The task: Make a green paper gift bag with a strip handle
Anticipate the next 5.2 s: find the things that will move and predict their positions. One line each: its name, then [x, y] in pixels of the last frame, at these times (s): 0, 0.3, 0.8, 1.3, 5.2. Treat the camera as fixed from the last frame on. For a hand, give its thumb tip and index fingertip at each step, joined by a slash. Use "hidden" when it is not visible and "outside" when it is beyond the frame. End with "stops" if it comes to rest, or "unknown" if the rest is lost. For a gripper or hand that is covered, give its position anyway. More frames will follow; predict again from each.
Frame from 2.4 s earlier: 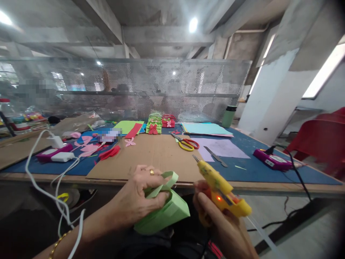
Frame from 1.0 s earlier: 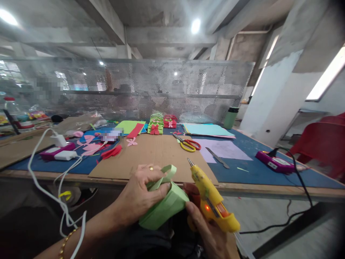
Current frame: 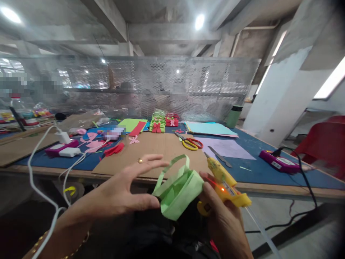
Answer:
green paper gift bag: [181, 191] [197, 181] [188, 219] [186, 214] [179, 192]
yellow hot glue gun: [225, 184] [230, 176] [207, 180] [194, 177] hidden
left hand: [157, 200]/[168, 166] [145, 184]/[154, 180] [176, 200]/[197, 210] [169, 195]/[173, 208] [169, 192]/[172, 203]
right hand: [204, 182]/[203, 174] [216, 171]/[213, 165] [188, 178]/[180, 171] [180, 176]/[172, 174] unknown

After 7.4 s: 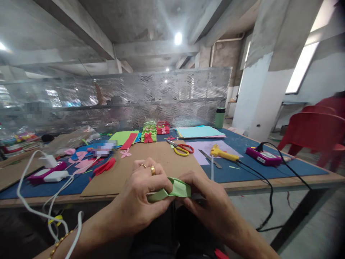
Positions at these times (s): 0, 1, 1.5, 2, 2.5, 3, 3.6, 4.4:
green paper gift bag: [172, 190] [172, 195] [162, 190] [155, 180] [160, 214] [159, 218] [159, 223] [158, 224]
left hand: [169, 191]/[170, 199] [169, 194]/[170, 203] [160, 199]/[159, 163] [162, 191]/[163, 181] [161, 224]/[165, 198] [161, 231]/[161, 199] [162, 235]/[161, 192] [160, 214]/[162, 196]
right hand: [185, 195]/[179, 192] [178, 202]/[177, 199] [182, 194]/[180, 195] [161, 213]/[152, 197] [180, 199]/[167, 189] [173, 211]/[165, 206] [175, 213]/[158, 209] [174, 209]/[158, 210]

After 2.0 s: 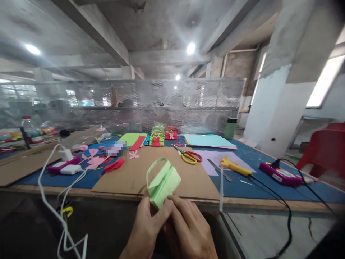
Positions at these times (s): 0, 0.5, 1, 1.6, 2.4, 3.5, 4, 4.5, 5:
green paper gift bag: [164, 185] [168, 220] [166, 225] [166, 230] [165, 230] [161, 221] [161, 220] [159, 224] [163, 223]
left hand: [172, 197]/[172, 187] [169, 231]/[173, 205] [168, 239]/[169, 205] [169, 242]/[169, 199] [168, 221]/[170, 202] [158, 200]/[161, 203] [158, 199]/[159, 203] [157, 198]/[160, 206] [159, 202]/[160, 207]
right hand: [169, 219]/[162, 202] [189, 208]/[177, 196] [181, 219]/[173, 213] [182, 222]/[167, 215] [182, 218]/[166, 216] [180, 219]/[177, 221] [180, 220]/[177, 220] [180, 227]/[168, 216] [187, 217]/[184, 196]

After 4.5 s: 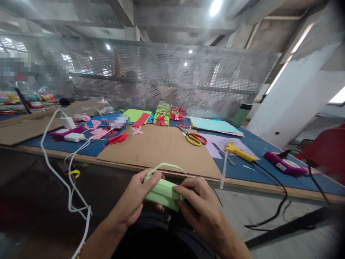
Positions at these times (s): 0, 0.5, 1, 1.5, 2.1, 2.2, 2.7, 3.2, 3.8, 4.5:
green paper gift bag: [164, 194] [167, 193] [170, 190] [174, 200] [172, 204] [172, 205] [174, 218] [173, 207] [166, 192] [169, 169]
left hand: [164, 171]/[164, 179] [166, 176]/[165, 180] [164, 177]/[170, 172] [171, 184]/[176, 179] [172, 182]/[175, 184] [172, 183]/[175, 188] [172, 196]/[171, 202] [170, 184]/[170, 192] [160, 171]/[164, 175] [162, 147]/[165, 148]
right hand: [183, 198]/[173, 188] [192, 191]/[191, 173] [181, 189]/[178, 184] [183, 179]/[174, 166] [180, 182]/[172, 171] [178, 182]/[174, 173] [174, 182]/[177, 192] [183, 189]/[178, 175] [183, 192]/[177, 175] [188, 166]/[183, 155]

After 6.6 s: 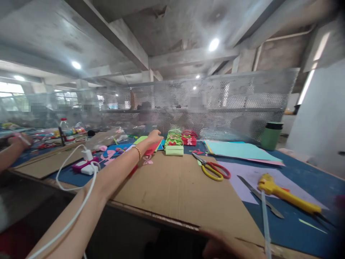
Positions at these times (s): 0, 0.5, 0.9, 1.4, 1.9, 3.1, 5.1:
yellow hot glue gun: [286, 195] [286, 195] [286, 195] [286, 195] hidden [280, 184] [276, 163]
pink paper bow: [148, 161] [149, 160] [149, 160] [176, 181] [180, 184] [172, 188] [173, 191]
left hand: [165, 136]/[163, 134] [151, 159]/[151, 155] [152, 162]/[152, 156] [173, 182]/[171, 187] [178, 184]/[176, 188] [180, 215]/[179, 195] [177, 216]/[174, 201]

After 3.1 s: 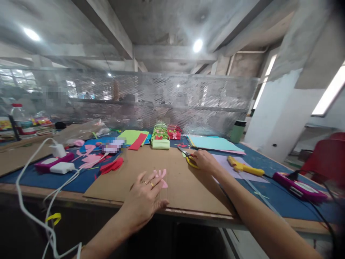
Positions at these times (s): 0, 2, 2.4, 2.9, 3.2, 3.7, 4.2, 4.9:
yellow hot glue gun: [244, 167] [242, 151] [187, 169] [183, 172] stops
left hand: [169, 202]/[167, 184] [167, 203]/[163, 190] [165, 204]/[162, 191] [161, 200]/[161, 191] stops
right hand: [189, 158]/[190, 153] [238, 154]/[237, 162] [189, 176]/[188, 184] unknown

